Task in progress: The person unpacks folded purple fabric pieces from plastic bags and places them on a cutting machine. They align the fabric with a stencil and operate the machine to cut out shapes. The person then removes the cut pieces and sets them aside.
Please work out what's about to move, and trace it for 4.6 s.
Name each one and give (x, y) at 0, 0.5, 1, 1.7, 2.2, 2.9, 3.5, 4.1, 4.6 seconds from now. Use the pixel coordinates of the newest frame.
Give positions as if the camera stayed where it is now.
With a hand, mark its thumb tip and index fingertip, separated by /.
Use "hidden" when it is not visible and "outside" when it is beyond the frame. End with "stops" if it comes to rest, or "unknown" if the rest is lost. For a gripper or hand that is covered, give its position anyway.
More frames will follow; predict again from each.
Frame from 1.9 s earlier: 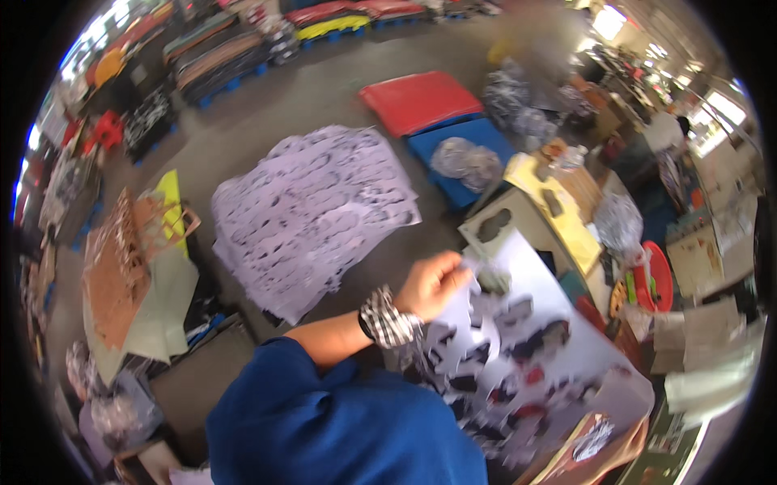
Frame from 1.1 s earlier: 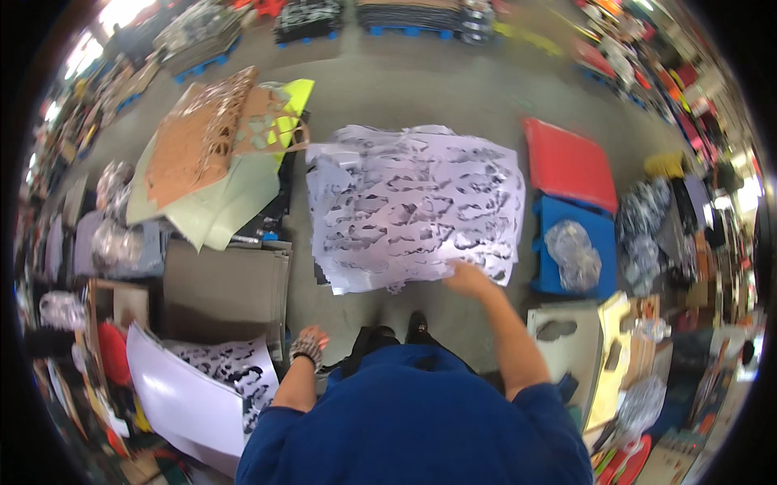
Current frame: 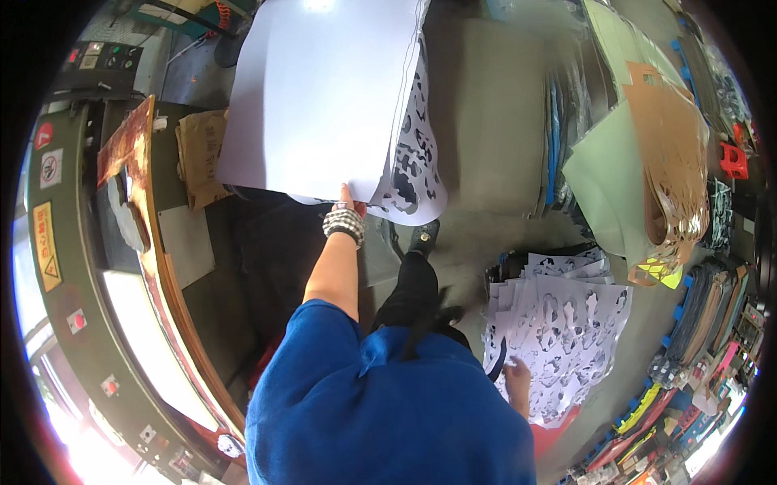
smooth purple fabric sheet: (325, 97) (291, 38) (412, 123) (429, 458) outside (110, 420) (151, 441) (161, 412) (150, 388)
left hand: (342, 184)/(355, 192) (278, 57)/(282, 45) (502, 304)/(506, 281) outside outside (263, 404)/(259, 395) (278, 444)/(282, 438) (260, 441)/(262, 434) (205, 382)/(192, 386)
right hand: (504, 366)/(509, 356) (523, 325)/(527, 316) (525, 225)/(527, 211) outside/(390, 474) outside unknown

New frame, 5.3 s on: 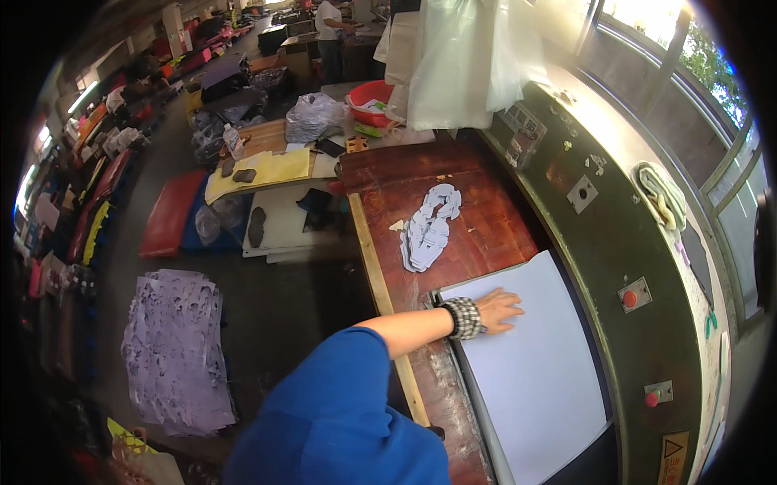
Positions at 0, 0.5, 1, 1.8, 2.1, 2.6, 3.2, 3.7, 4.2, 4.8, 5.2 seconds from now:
gray sole-shaped cutting die: (541, 458) (541, 392) (507, 309) (528, 308) (528, 308) (528, 308) (524, 356) (548, 349) (548, 349) (548, 349) (545, 333)
red-brown wooden sliding press table: (425, 352) (425, 352) (425, 352) (526, 341) (520, 342) (487, 337) (459, 370) (511, 358) (526, 339) (485, 348) (468, 384)
left hand: (506, 329)/(521, 311) (477, 313)/(484, 292) (469, 310)/(485, 283) (510, 294)/(512, 292) (504, 298)/(503, 297) (492, 293)/(498, 287) (467, 305)/(484, 297) (493, 305)/(501, 297) (513, 317)/(512, 316) (476, 345)/(477, 342) (447, 354)/(445, 351)
right hand: outside (507, 421)/(545, 412) (476, 315)/(517, 305) (647, 396)/(657, 430) (532, 401)/(537, 400) (528, 335)/(556, 329) (501, 369)/(547, 356) (637, 401)/(647, 421) (606, 420)/(620, 442) (547, 383)/(569, 379) (527, 357)/(560, 352)

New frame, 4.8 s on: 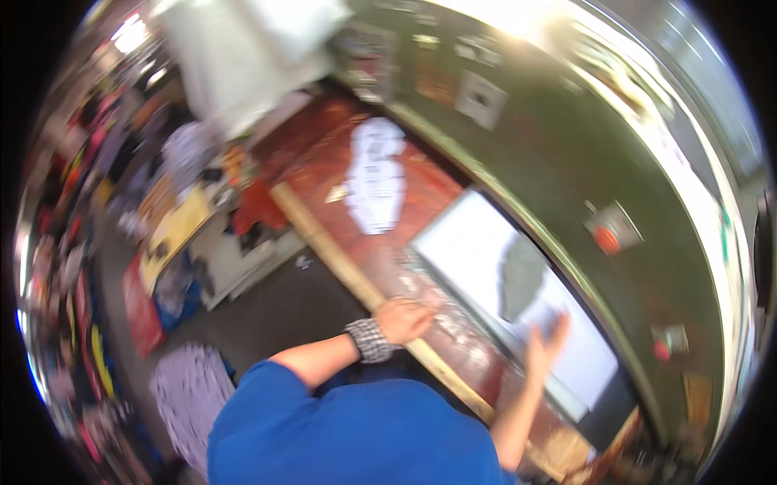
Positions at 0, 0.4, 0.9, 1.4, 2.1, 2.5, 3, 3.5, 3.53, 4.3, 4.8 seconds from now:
gray sole-shaped cutting die: (522, 276) (508, 271) (544, 301) (522, 362) (522, 362) (479, 373) (481, 395) (496, 399) (496, 399) (496, 399) (491, 388)
red-brown wooden sliding press table: (437, 321) (435, 364) (444, 360) (457, 371) (474, 416) (394, 428) (359, 406) (388, 412) (393, 406) (446, 368) (380, 407)
left hand: (428, 320)/(429, 315) (399, 343)/(395, 342) (404, 341)/(402, 338) (403, 328)/(402, 327) (379, 311)/(375, 310) (341, 355)/(342, 352) (325, 299)/(329, 291) (333, 315)/(340, 304) (336, 320)/(344, 309) (374, 311)/(382, 309) (344, 342)/(352, 339)
right hand: (527, 332)/(554, 316) (488, 320)/(530, 298) (512, 339)/(561, 323) (619, 406)/(637, 437) (459, 422)/(458, 424) (442, 395)/(488, 388) (437, 419)/(481, 420) (500, 404)/(553, 416) (524, 403)/(572, 421) (459, 411)/(466, 409) (459, 402)/(498, 395)

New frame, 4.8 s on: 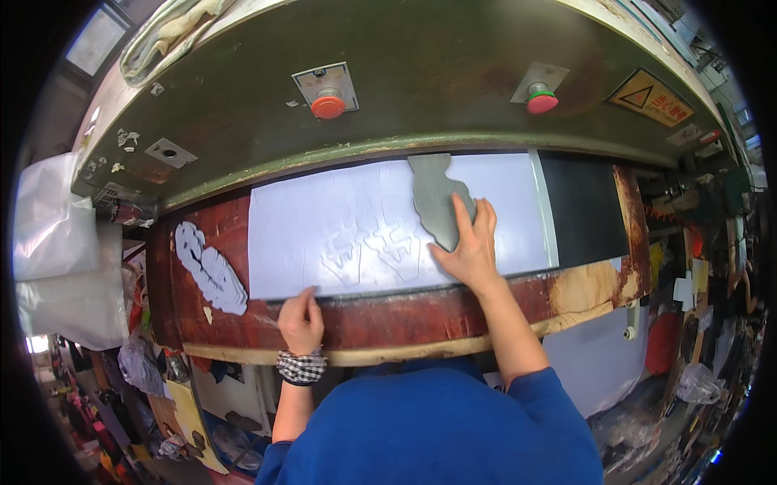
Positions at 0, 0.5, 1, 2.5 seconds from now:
gray sole-shaped cutting die: (439, 200) (505, 226) (508, 181) (498, 209)
red-brown wooden sliding press table: (395, 321) (409, 364) (416, 289) (456, 338)
left hand: (310, 301)/(311, 291) (303, 314)/(306, 302) (320, 279)/(322, 266) (348, 280)/(350, 261)
right hand: (444, 246)/(460, 203) (505, 287)/(536, 252) (525, 158)/(578, 131) (486, 256)/(515, 225)

